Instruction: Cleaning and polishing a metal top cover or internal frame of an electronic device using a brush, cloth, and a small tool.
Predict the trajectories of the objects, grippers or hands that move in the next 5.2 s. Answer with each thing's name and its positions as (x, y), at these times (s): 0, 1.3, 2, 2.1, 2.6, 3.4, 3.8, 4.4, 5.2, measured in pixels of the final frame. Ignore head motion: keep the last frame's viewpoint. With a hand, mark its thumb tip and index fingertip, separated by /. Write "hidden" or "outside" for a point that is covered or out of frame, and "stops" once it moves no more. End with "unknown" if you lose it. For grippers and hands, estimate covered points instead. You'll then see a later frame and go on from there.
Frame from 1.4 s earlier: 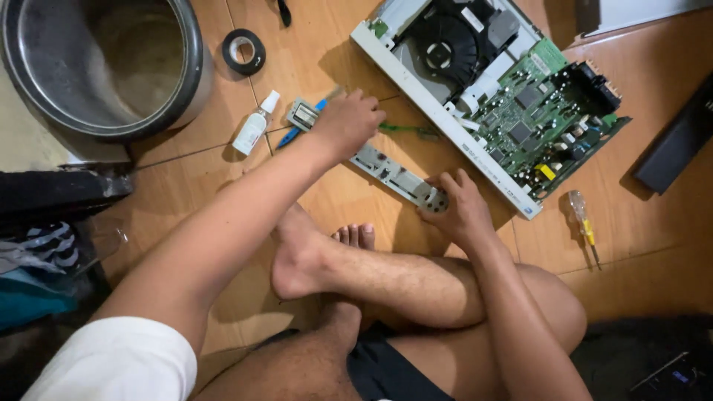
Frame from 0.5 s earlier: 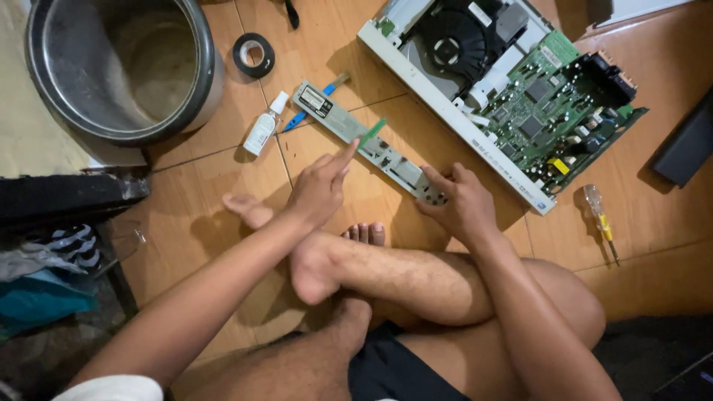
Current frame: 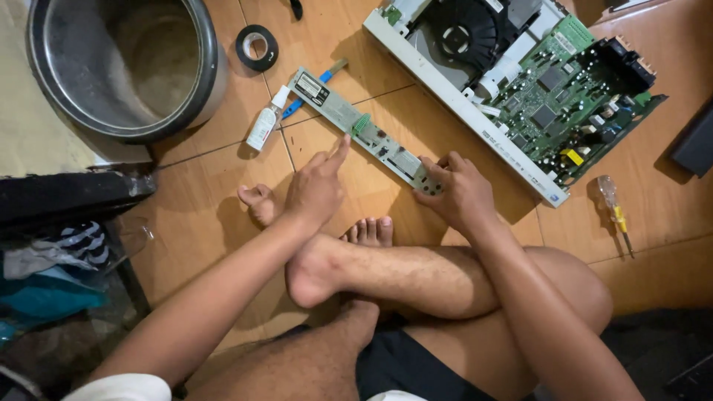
green toothbrush: (346, 139) (350, 139) (378, 161) (376, 160) (375, 163) (356, 150) (346, 145) (359, 155) (317, 124)
left hand: (330, 179)/(350, 141) (333, 177)/(353, 142) (348, 190)/(380, 164) (345, 188)/(381, 160) (345, 190)/(381, 163) (339, 177)/(362, 149) (334, 170)/(349, 137) (340, 178)/(359, 153) (308, 160)/(314, 126)

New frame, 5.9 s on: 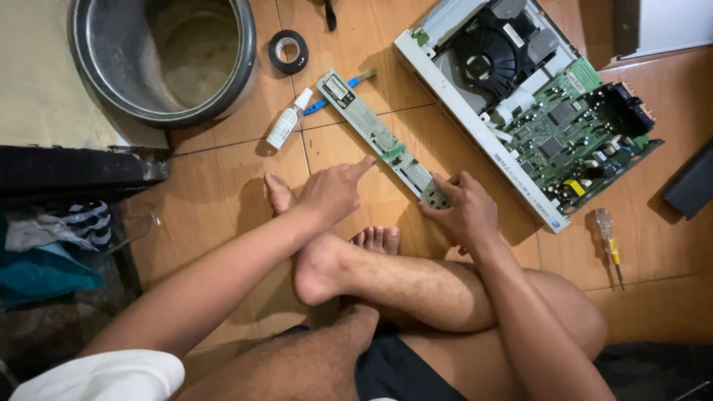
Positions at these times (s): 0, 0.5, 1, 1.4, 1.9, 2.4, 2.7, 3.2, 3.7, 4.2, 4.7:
long perforated metal panel: (382, 140) (382, 139) (381, 140) (382, 139) (382, 139) (383, 140) (382, 140) (363, 139) (344, 118) (363, 131) (385, 115)
green toothbrush: (373, 162) (373, 164) (373, 165) (365, 155) (348, 143) (367, 161) (352, 151) (323, 136) (273, 113) (310, 119) (365, 130)
left hand: (347, 187)/(372, 159) (347, 186)/(372, 162) (346, 184)/(372, 161) (343, 179)/(364, 158) (337, 166)/(349, 139) (353, 179)/(365, 165) (349, 168)/(351, 161) (366, 147)/(348, 161) (319, 101)/(302, 125) (346, 115)/(340, 128) (359, 139)/(365, 137)
right hand: (418, 208)/(435, 176) (418, 206)/(435, 175) (419, 208)/(435, 176) (418, 208)/(434, 175) (420, 207)/(434, 175) (421, 208)/(432, 170) (420, 209)/(434, 175) (415, 212)/(427, 177) (470, 184)/(461, 173) (447, 212)/(442, 192) (428, 206)/(444, 178)

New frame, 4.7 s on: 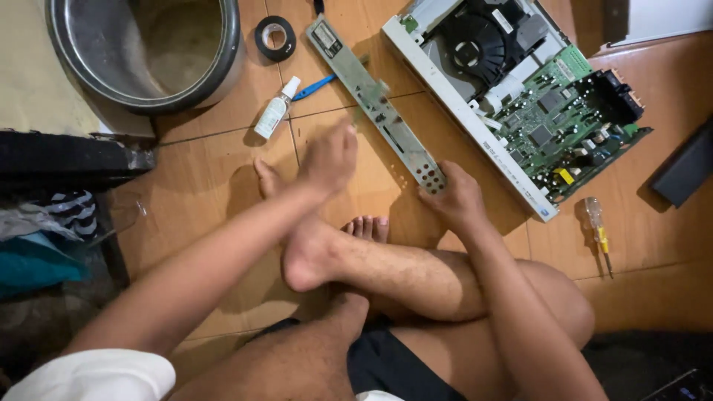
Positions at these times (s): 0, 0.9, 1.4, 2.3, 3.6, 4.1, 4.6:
long perforated metal panel: (375, 105) (374, 94) (374, 83) (364, 90) (358, 82) stops
green toothbrush: (354, 120) (390, 152) (386, 157) (383, 140) (397, 172) stops
left hand: (348, 129)/(355, 128) (373, 168)/(400, 148) (373, 172)/(390, 152) (374, 152)/(380, 156) (384, 182)/(389, 180) (380, 188)/(384, 185) (378, 184)/(388, 179)
right hand: (420, 197)/(435, 169) (420, 189)/(432, 165) (413, 182)/(427, 156) (423, 193)/(449, 174) (412, 181)/(437, 173) stops

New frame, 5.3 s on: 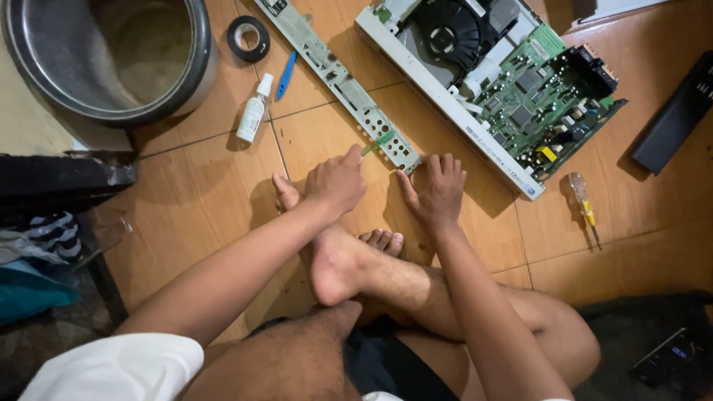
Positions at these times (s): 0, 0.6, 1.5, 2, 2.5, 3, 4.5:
green toothbrush: (367, 149) (362, 147) (370, 157) (361, 144) (373, 153) (367, 142) (380, 176)
left hand: (355, 168)/(358, 165) (353, 167)/(355, 164) (356, 176)/(358, 170) (352, 161)/(355, 159) (360, 162)/(359, 163) (357, 154)/(361, 150) (356, 183)/(371, 175)

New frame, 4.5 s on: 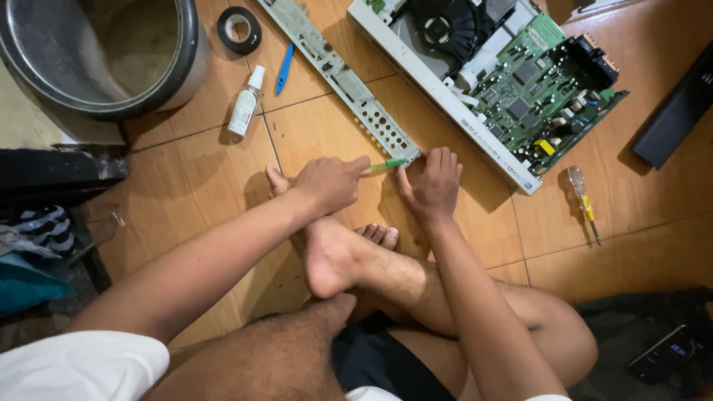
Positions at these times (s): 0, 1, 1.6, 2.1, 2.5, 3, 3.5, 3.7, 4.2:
green toothbrush: (374, 168) (372, 145) (376, 152) (358, 140) (359, 139) (365, 148) (370, 156) (367, 148) (371, 149)
left hand: (351, 176)/(366, 167) (363, 157)/(364, 155) (360, 159)/(364, 160) (346, 156)/(349, 153) (348, 151)/(348, 155) (352, 158)/(352, 161) stops
right hand: (398, 167)/(423, 159) (398, 166)/(423, 158) (396, 163)/(423, 159) (398, 163)/(424, 159) (397, 165)/(425, 150) (400, 160)/(421, 133) stops

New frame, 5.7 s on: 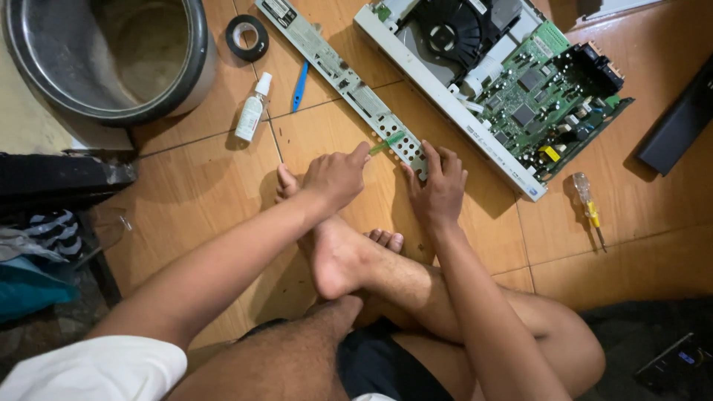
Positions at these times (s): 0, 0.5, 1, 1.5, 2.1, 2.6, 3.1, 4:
green toothbrush: (375, 149) (371, 146) (373, 150) (370, 139) (393, 165) (383, 155) (382, 154) (370, 142)
left hand: (362, 157)/(362, 160) (359, 158)/(359, 161) (359, 160)/(361, 161) (364, 151)/(372, 146) (382, 172)/(376, 175) (372, 161)/(367, 169) (372, 161)/(364, 167) (363, 154)/(357, 165)

